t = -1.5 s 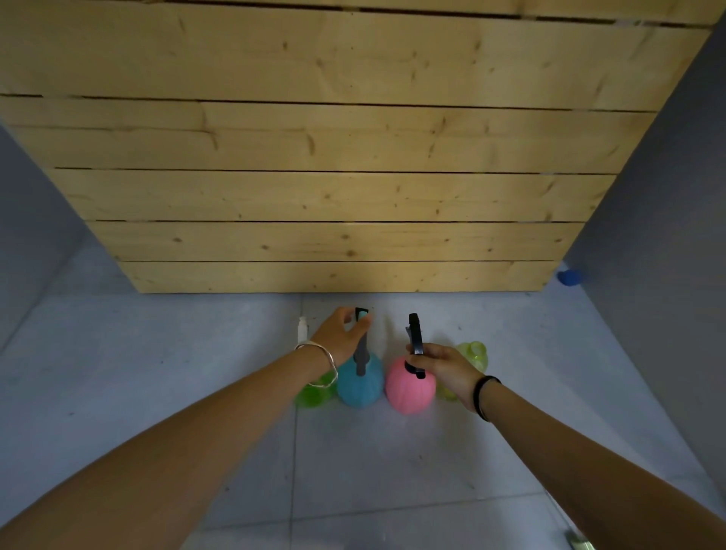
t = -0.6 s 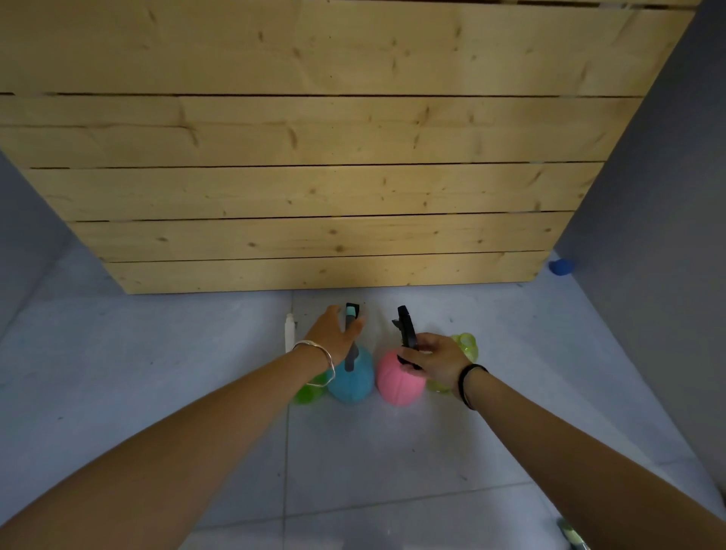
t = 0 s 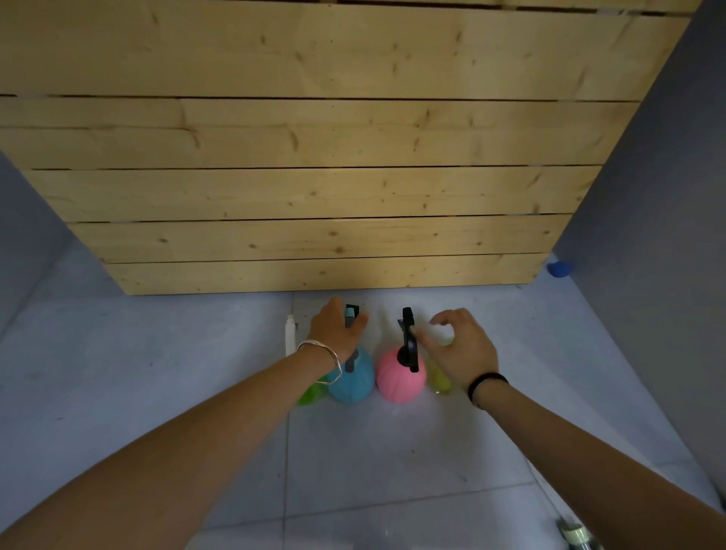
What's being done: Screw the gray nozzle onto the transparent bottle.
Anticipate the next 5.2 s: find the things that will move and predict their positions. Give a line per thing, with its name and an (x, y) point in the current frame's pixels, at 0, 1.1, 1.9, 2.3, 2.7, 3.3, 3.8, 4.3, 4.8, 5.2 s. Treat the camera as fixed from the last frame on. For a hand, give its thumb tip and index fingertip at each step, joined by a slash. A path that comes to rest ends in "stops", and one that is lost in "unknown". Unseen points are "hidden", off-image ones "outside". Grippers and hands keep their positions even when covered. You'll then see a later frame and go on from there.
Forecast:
transparent yellow-green bottle: (441, 372) (520, 465) (544, 455) (719, 476) outside (634, 515) hidden hidden hidden hidden
gray spray nozzle with green trigger: (577, 536) outside (659, 546) outside hidden hidden hidden hidden hidden hidden
left hand: (367, 311)/(355, 304) (535, 500)/(512, 443) (559, 482)/(526, 413) (707, 470)/(627, 365) outside/(595, 362) (610, 473)/(530, 350) outside unknown
right hand: (416, 329)/(431, 321) (601, 521)/outside (622, 527)/(624, 540) outside unknown

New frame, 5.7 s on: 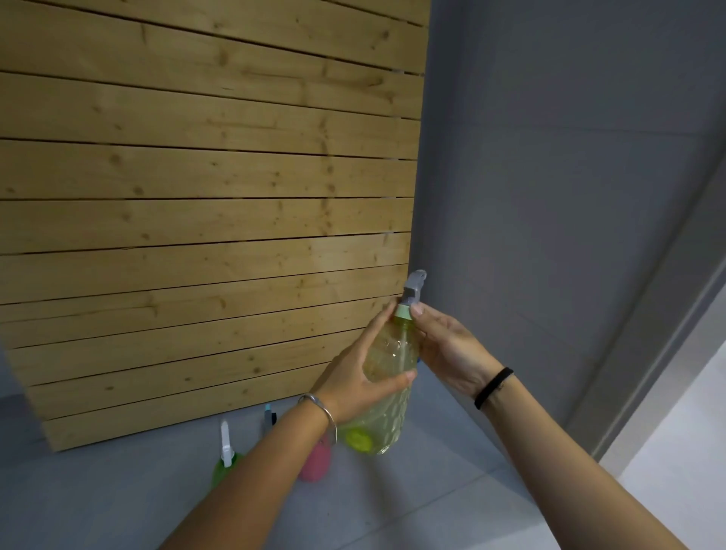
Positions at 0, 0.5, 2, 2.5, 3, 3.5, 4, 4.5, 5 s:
transparent yellow-green bottle: (385, 384) (385, 369) (388, 326) (394, 335) (383, 320) (372, 338) (375, 326) (367, 325) (363, 329)
gray spray nozzle with green trigger: (412, 291) (425, 282) (471, 275) (455, 270) (467, 289) (439, 280) (452, 274) (444, 260) (432, 270)
left hand: (420, 374)/(396, 297) (419, 369)/(372, 304) (371, 333)/(370, 320) (368, 321)/(377, 324) (363, 317)/(361, 307) (335, 319)/(361, 337) (369, 338)/(349, 313) (352, 309)/(351, 316) (336, 307)/(350, 320)
right hand: (408, 306)/(385, 306) (405, 304)/(405, 292) (440, 278)/(441, 274) (426, 277)/(426, 270) (441, 286)/(439, 287) (409, 288)/(407, 282) (423, 285)/(424, 293) (412, 272)/(400, 276) (393, 285)/(390, 282)

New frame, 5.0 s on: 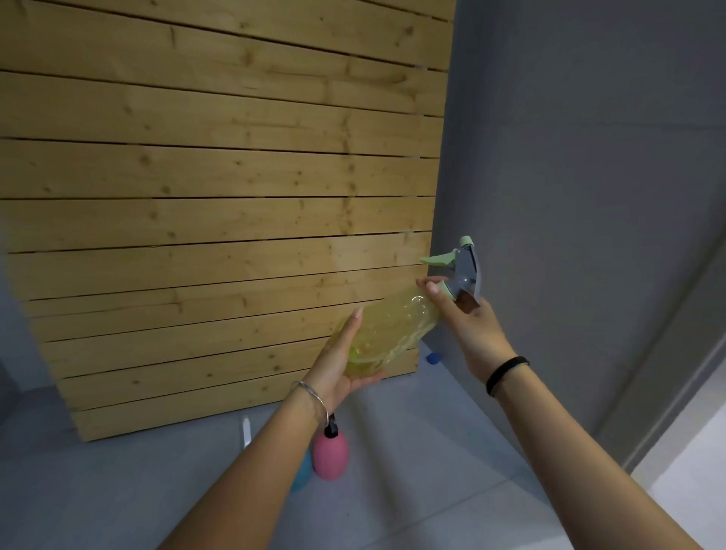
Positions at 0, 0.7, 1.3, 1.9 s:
transparent yellow-green bottle: (390, 330) (381, 383) (363, 426) (359, 429)
gray spray nozzle with green trigger: (464, 271) (387, 340) (369, 391) (365, 393)
left hand: (363, 307)/(375, 320) (333, 372)/(320, 364) (326, 394)/(314, 388) (326, 392)/(313, 386)
right hand: (423, 286)/(418, 283) (381, 345)/(382, 359) (365, 400)/(366, 409) (360, 401)/(364, 411)

